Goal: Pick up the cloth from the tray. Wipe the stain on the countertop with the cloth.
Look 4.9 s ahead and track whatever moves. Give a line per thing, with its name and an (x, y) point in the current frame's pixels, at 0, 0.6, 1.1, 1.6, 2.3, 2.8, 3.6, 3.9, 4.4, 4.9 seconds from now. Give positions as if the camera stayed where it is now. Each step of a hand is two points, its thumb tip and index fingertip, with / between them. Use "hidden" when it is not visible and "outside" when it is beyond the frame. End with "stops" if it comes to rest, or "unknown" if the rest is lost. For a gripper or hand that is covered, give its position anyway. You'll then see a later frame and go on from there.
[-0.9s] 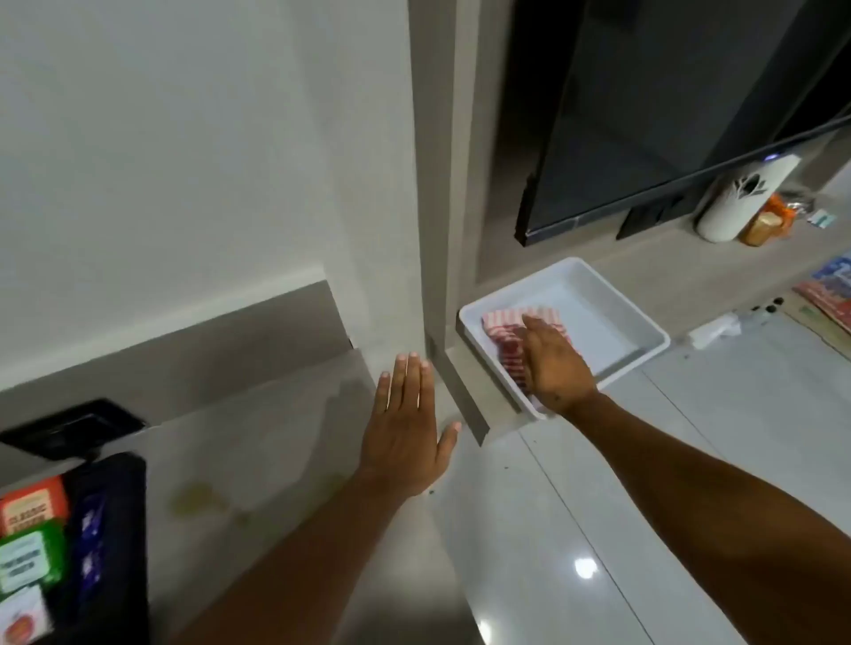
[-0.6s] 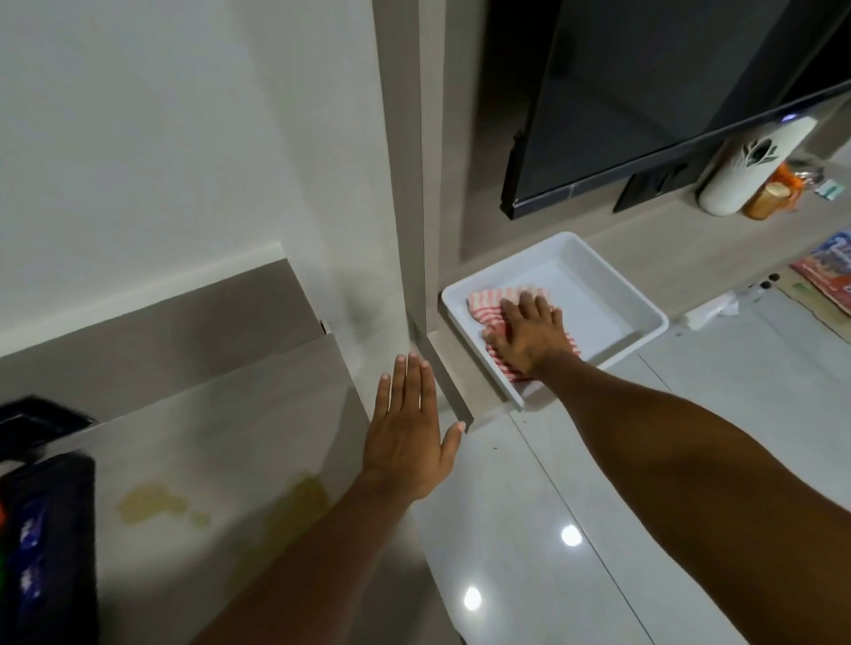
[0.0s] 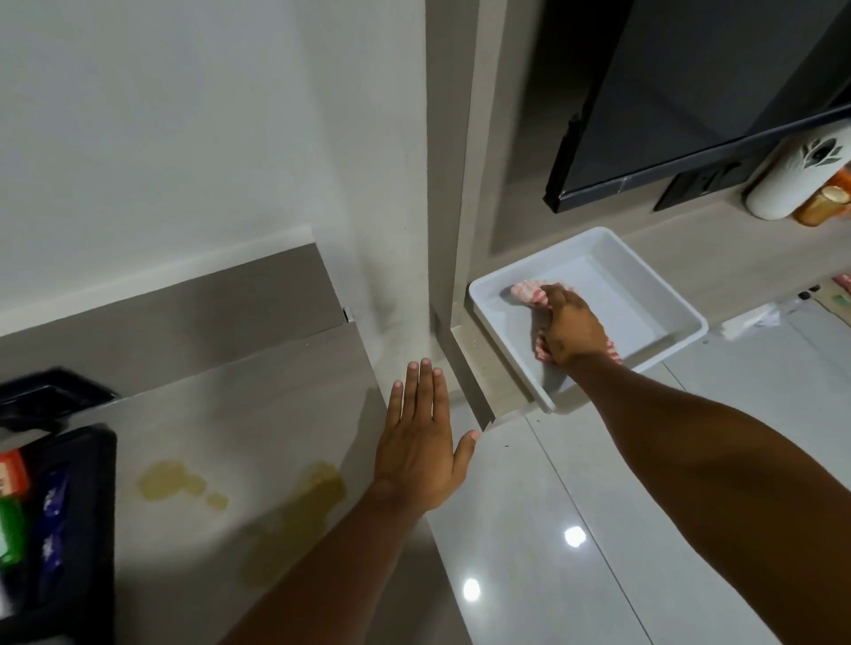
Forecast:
red and white checked cloth: (548, 319) (448, 417) (287, 598) (258, 604) (322, 508) (206, 479) (203, 488) (277, 417) (302, 484) (283, 578)
left hand: (476, 427)/(435, 368) (403, 532)/(356, 451) outside/(176, 639) outside stops
right hand: (540, 318)/(545, 290) (453, 410)/(441, 367) (293, 616)/(284, 553) outside/(219, 576) (277, 525)/(289, 475) (132, 493)/(151, 444) (135, 522)/(144, 481) (220, 420)/(241, 387) (247, 492)/(271, 445) (231, 601)/(244, 542)

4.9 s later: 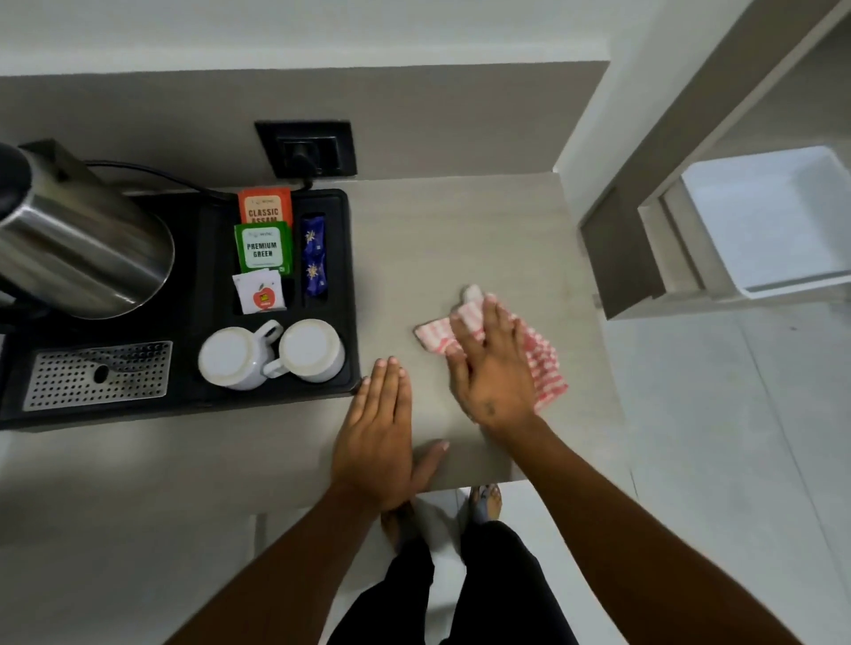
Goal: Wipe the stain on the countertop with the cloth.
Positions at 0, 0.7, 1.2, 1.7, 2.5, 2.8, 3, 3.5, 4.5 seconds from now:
red and white checked cloth: (495, 346) (536, 360) (492, 213) (497, 202) (506, 278) (553, 378) (573, 336) (550, 393) (552, 279)
left hand: (443, 437)/(399, 370) (443, 438)/(398, 370) (443, 439)/(399, 372) (442, 438)/(399, 371) (444, 435)/(399, 368) (444, 440)/(397, 370) (445, 440)/(397, 370) (445, 442)/(397, 372) (503, 395)/(453, 321)
right hand: (455, 348)/(459, 315) (492, 371)/(494, 339) (450, 219)/(448, 202) (455, 209)/(454, 198) (450, 289)/(470, 288) (502, 392)/(517, 366) (526, 329)/(557, 290) (503, 413)/(509, 370) (536, 302)/(541, 265)

